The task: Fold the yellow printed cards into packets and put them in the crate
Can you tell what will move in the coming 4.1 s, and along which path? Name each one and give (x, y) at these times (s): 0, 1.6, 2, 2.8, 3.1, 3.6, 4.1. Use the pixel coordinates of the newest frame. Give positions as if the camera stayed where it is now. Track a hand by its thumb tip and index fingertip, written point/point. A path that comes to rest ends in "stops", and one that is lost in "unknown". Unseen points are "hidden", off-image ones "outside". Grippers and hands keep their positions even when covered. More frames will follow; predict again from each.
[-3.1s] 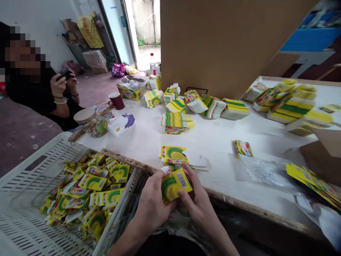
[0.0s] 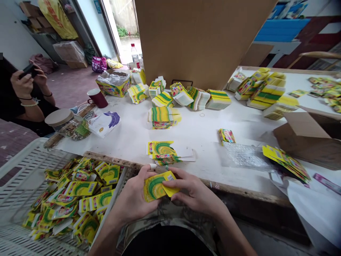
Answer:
yellow printed card packet: (163, 149) (146, 177) (153, 193) (165, 187) (159, 182) (164, 181) hidden
left hand: (160, 197)/(157, 169) (140, 189)/(152, 172) (138, 213)/(155, 166) (167, 196)/(162, 169) (160, 190)/(153, 170) (166, 188)/(157, 170) (77, 195)/(105, 169)
right hand: (170, 196)/(161, 183) (155, 195)/(157, 182) (177, 188)/(163, 190) (167, 189)/(162, 168) (168, 192)/(161, 174) (171, 179)/(168, 162) (171, 153)/(172, 148)

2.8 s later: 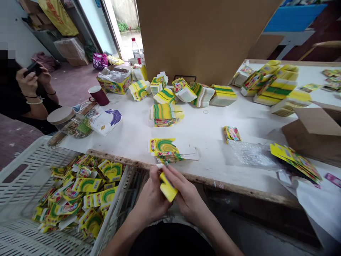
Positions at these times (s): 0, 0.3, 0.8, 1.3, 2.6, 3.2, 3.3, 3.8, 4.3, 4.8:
yellow printed card packet: (167, 186) (162, 182) (166, 179) hidden (95, 177) stops
yellow printed card packet: (164, 145) (164, 145) (164, 145) (164, 147) (160, 191) (168, 188) (166, 187) (162, 187) (167, 181) (171, 182)
left hand: (169, 195)/(164, 168) (163, 189)/(156, 168) (168, 187)/(159, 168) (79, 194)/(107, 167) (165, 209)/(162, 171) (171, 200)/(167, 175) (170, 198)/(166, 172) (164, 196)/(159, 171) (165, 186)/(161, 168) (167, 186)/(165, 170)
right hand: (169, 189)/(164, 167) (170, 191)/(164, 173) (174, 178)/(171, 161) (174, 152)/(174, 146) (168, 195)/(162, 185) (166, 193)/(164, 166) (169, 192)/(161, 171) (168, 195)/(161, 186) (174, 179)/(168, 162) (172, 186)/(167, 166)

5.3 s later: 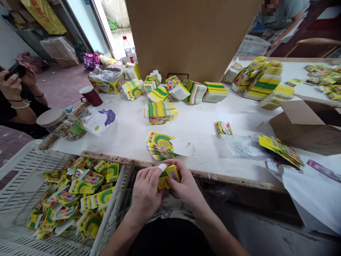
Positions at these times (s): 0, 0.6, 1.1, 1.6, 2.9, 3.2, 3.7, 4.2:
yellow printed card packet: (168, 176) (156, 174) (58, 195) (58, 195) (58, 195) (58, 195) (58, 195) hidden
yellow printed card packet: (161, 140) (161, 140) (160, 140) (147, 169) (164, 176) (163, 176) (160, 179) (163, 175)
left hand: (161, 181)/(163, 169) (160, 179)/(147, 164) (113, 179)/(127, 162) (141, 178)/(149, 167) (164, 184)/(159, 165) (165, 185)/(161, 166) (164, 188)/(156, 166) (166, 183)/(159, 166)
right hand: (167, 179)/(165, 164) (165, 168)/(160, 156) (167, 154)/(169, 151) (156, 183)/(160, 176) (168, 169)/(158, 163) (163, 180)/(162, 157) (165, 186)/(158, 179) (167, 171)/(164, 158)

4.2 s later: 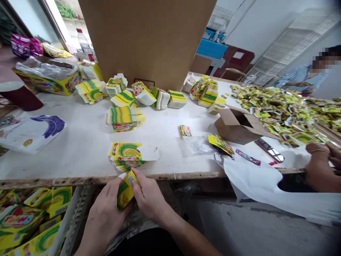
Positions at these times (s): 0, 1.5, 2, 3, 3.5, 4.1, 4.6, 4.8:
yellow printed card packet: (127, 189) outside outside outside outside outside hidden hidden
yellow printed card packet: (126, 150) (103, 191) (124, 195) (124, 193) (126, 188) hidden hidden hidden
yellow printed card packet: hidden (125, 152) (125, 152) (125, 152) (125, 152) (126, 153) (101, 192) (108, 194)
left hand: (132, 197)/(123, 179) (102, 194)/(101, 186) (130, 211)/(123, 178) (128, 202)/(117, 181) (129, 196)/(116, 179) (80, 200)/(90, 177) (98, 204)/(109, 181) (93, 196)/(108, 184)
right hand: (131, 184)/(129, 169) (115, 202)/(120, 193) (131, 195)/(129, 181) (128, 200)/(121, 193) (130, 182)/(126, 168) (137, 164)/(139, 161) (117, 205)/(121, 194) (132, 188)/(133, 189)

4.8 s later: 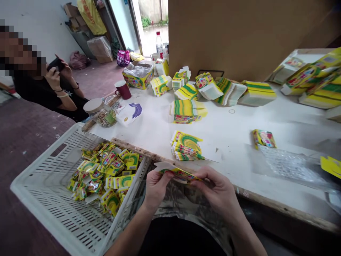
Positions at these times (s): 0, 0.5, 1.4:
yellow printed card packet: (176, 173) (189, 182) (184, 178)
left hand: (167, 169)/(173, 165) (194, 195)/(185, 166) (183, 189)/(181, 167)
right hand: (193, 178)/(195, 180) (198, 177)/(205, 155) (189, 190)/(182, 179)

